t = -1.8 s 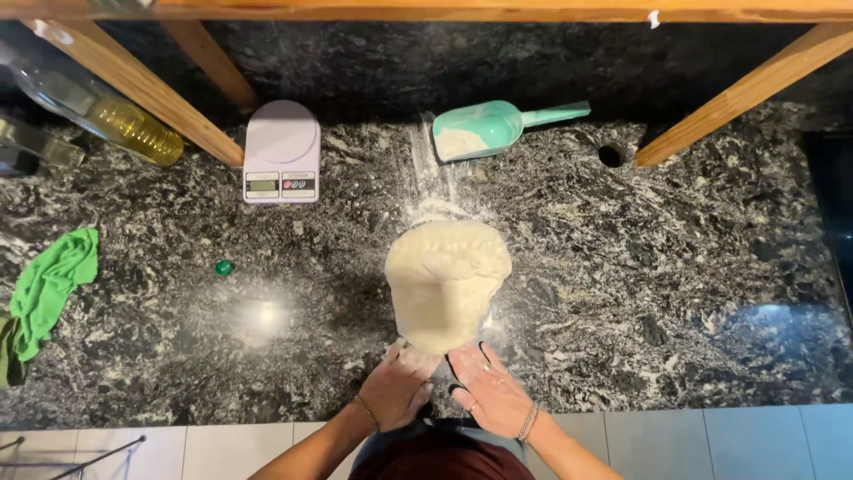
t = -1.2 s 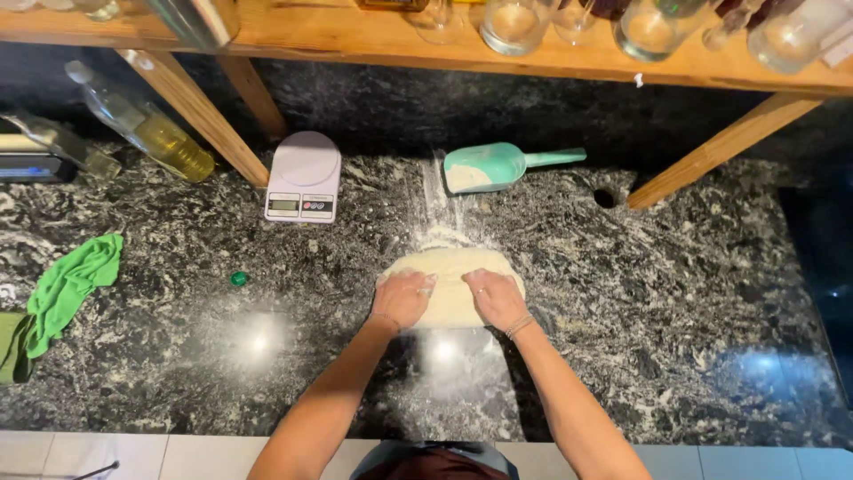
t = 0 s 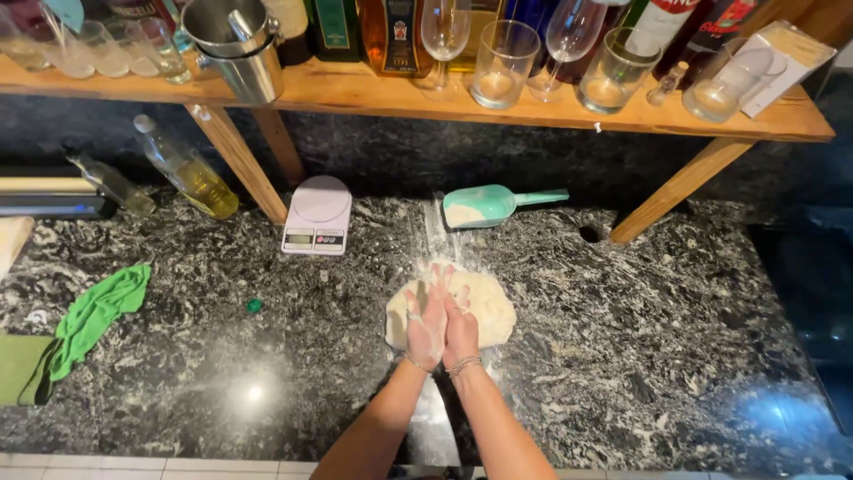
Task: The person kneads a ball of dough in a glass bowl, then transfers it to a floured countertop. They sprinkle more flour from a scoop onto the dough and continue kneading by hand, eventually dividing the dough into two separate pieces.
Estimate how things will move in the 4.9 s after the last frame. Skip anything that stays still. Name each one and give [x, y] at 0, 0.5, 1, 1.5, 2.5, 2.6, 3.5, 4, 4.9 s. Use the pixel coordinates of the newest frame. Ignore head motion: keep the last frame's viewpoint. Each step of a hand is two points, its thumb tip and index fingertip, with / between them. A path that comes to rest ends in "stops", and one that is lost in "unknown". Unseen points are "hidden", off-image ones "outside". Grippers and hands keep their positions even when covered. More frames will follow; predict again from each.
pale lump of dough: [450, 311] [450, 311] [450, 311] [450, 311] [459, 291] [467, 315] [461, 294] [460, 321] [455, 319]
left hand: [410, 285]/[444, 263] [450, 285]/[462, 270] [473, 295]/[468, 277] [460, 323]/[458, 308] [483, 316]/[479, 281] [479, 320]/[477, 285] [447, 291]/[443, 287] [433, 339]/[420, 345] [475, 326]/[467, 330]
right hand: [437, 305]/[442, 306] [447, 294]/[447, 306] [480, 268]/[482, 284] [465, 280]/[468, 272] [470, 287]/[465, 285] [475, 309]/[478, 281] [455, 277]/[459, 291] [451, 260]/[454, 283] [464, 319]/[469, 321]

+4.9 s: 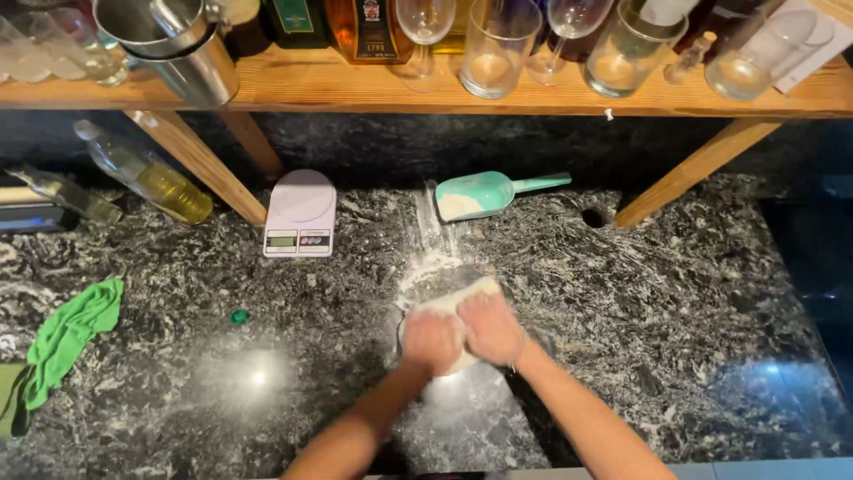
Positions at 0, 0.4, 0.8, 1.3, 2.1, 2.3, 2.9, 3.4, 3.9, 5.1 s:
pale lump of dough: [453, 324] [453, 293] [452, 303] [448, 319] [469, 329] [460, 314] [458, 309] [453, 294] [473, 258] [442, 320]
left hand: [474, 329]/[466, 332] [456, 332]/[445, 329] [445, 293]/[434, 298] [449, 344]/[438, 347] [457, 323]/[458, 323] [481, 335]/[497, 319] [448, 324]/[432, 325] [402, 251]/[403, 253] [472, 222]/[464, 233] [442, 347]/[438, 354]
right hand: [462, 328]/[467, 328] [474, 324]/[461, 320] [447, 289]/[455, 286] [475, 280]/[479, 285] [491, 308]/[507, 304] [496, 291]/[482, 278] [476, 294]/[480, 310] [511, 239]/[510, 263] [478, 225]/[482, 236] [446, 350]/[456, 351]

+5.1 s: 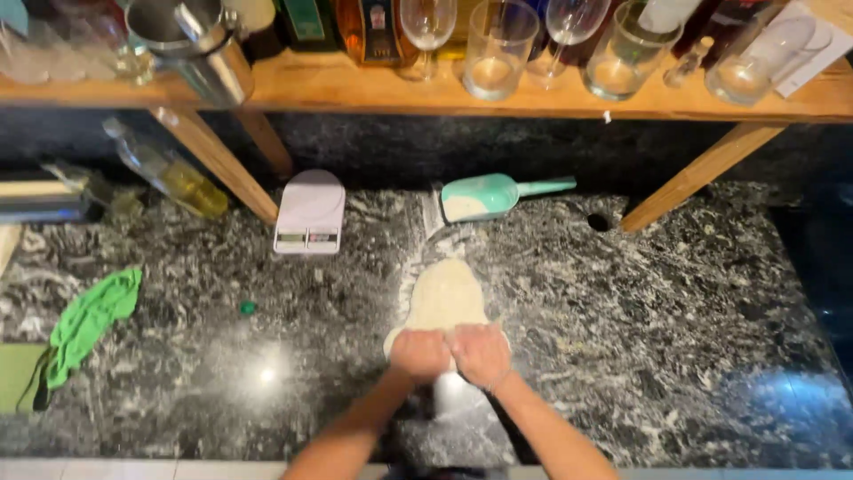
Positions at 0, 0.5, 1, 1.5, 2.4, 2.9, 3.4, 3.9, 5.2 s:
pale lump of dough: [446, 313] [437, 311] [440, 335] [431, 371] [494, 319] [507, 328] [503, 335] [451, 297] [435, 340]
left hand: [445, 341]/[440, 347] [443, 292]/[431, 297] [429, 248]/[425, 230] [457, 381]/[456, 354] [528, 338]/[526, 310] [521, 346]/[511, 334] [502, 281]/[469, 280] [457, 284]/[431, 270] [424, 281]/[427, 302]
right hand: [449, 343]/[458, 346] [434, 287]/[445, 283] [489, 249]/[485, 238] [463, 221]/[457, 216] [529, 320]/[524, 301] [510, 349]/[505, 318] [525, 283]/[533, 292] [462, 306]/[485, 287] [450, 309]/[456, 311]

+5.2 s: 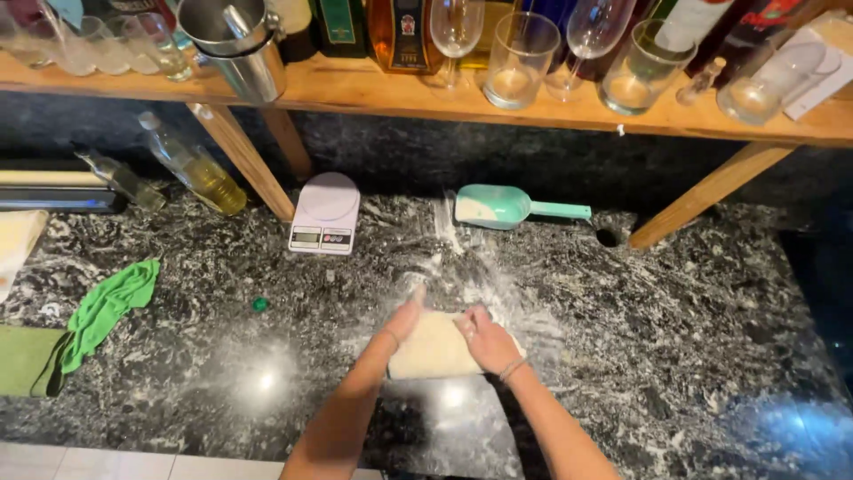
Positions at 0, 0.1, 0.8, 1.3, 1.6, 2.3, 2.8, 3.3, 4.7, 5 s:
pale lump of dough: [443, 345] [435, 329] [440, 340] [444, 318] [449, 342] [454, 376] [437, 339] [449, 313] [440, 294] [431, 323]
left hand: [434, 286]/[435, 308] [423, 277]/[415, 282] [401, 292]/[392, 299] [427, 273]/[418, 279] [451, 374]/[439, 375] [438, 346]/[428, 347] [398, 275]/[378, 275] [460, 288]/[443, 296] [409, 278]/[397, 273] [389, 265]/[378, 261]
right hand: [459, 315]/[464, 318] [463, 306]/[468, 303] [430, 280]/[443, 284] [464, 307]/[482, 302] [455, 360]/[457, 363] [465, 342]/[453, 341] [469, 348]/[481, 352] [467, 296]/[473, 299] [461, 300]/[479, 283] [459, 320]/[466, 322]

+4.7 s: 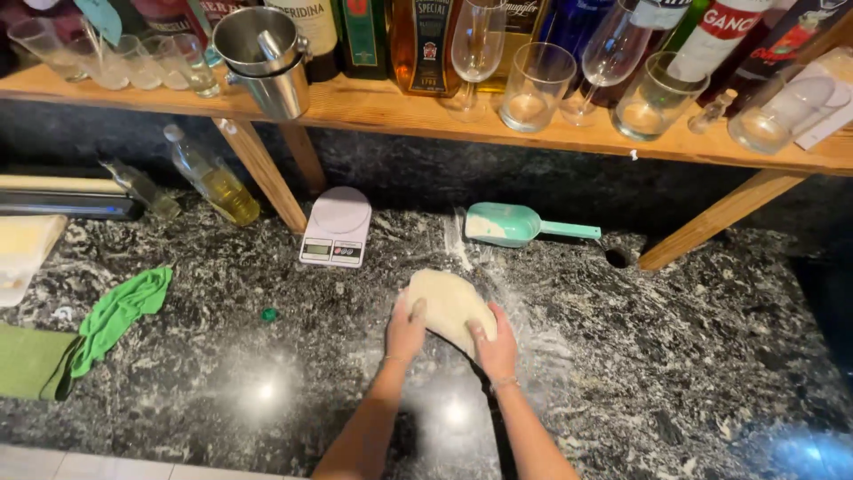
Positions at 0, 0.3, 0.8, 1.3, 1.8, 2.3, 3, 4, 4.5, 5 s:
pale lump of dough: [450, 311] [440, 340] [443, 283] [439, 354] [447, 329] [370, 365] [341, 328] [354, 326] [398, 334] [478, 362]
teal plastic flour scoop: [510, 225] [510, 225] [510, 225] [510, 225] [510, 225] [510, 225] [503, 308] [511, 247] [516, 255] [513, 245]
left hand: [420, 294]/[408, 289] [400, 281]/[389, 275] [431, 245]/[438, 265] [445, 323]/[438, 332] [431, 284]/[420, 291] [351, 321]/[341, 308] [390, 322]/[390, 299] [422, 371]/[424, 343] [385, 321]/[388, 325] [485, 406]/[504, 379]
right hand: [472, 318]/[490, 301] [469, 338]/[475, 340] [458, 281]/[472, 261] [447, 315]/[442, 320] [480, 297]/[481, 291] [473, 250]/[480, 224] [553, 324]/[542, 307] [538, 273]/[543, 249] [538, 358]/[556, 333] [545, 311]/[547, 301]

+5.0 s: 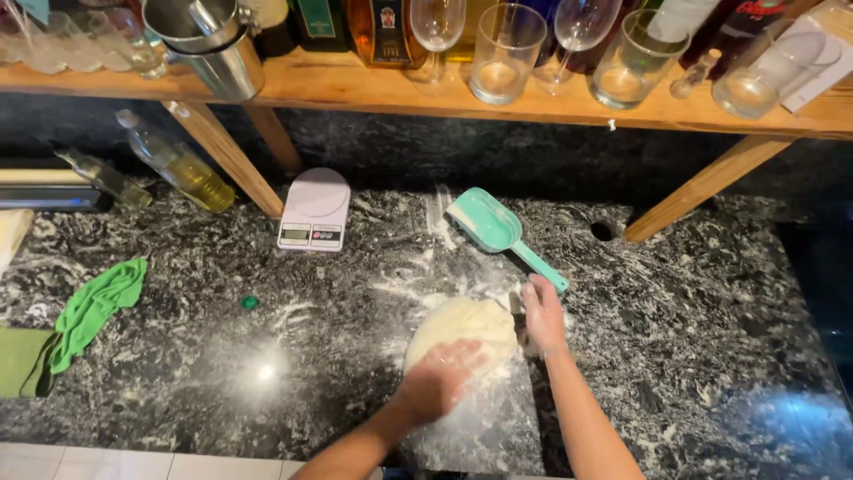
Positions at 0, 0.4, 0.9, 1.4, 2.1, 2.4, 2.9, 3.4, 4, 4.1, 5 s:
pale lump of dough: [461, 344] [442, 338] [452, 323] [452, 325] [444, 322] [443, 331] [436, 324] [443, 343] [433, 328] [436, 329] [440, 340]
teal plastic flour scoop: [490, 225] [469, 218] stops
left hand: [469, 387]/[487, 359] [430, 339]/[407, 313] [422, 355]/[427, 347] [445, 330]/[449, 316] [399, 322]/[398, 327] [420, 281]/[427, 299] [440, 281]/[422, 287] [434, 319]/[419, 315] [452, 370]/[432, 296] [450, 368]/[428, 292] [443, 420]/[426, 377]
right hand: [528, 290]/[531, 280] [470, 309]/[485, 302] [509, 333]/[497, 326] [469, 328]/[465, 321] [474, 270]/[479, 276] [465, 294]/[459, 296] [461, 295]/[468, 308] [463, 315]/[470, 304] [457, 301]/[446, 291] [462, 299]/[451, 289] [484, 317]/[484, 299]

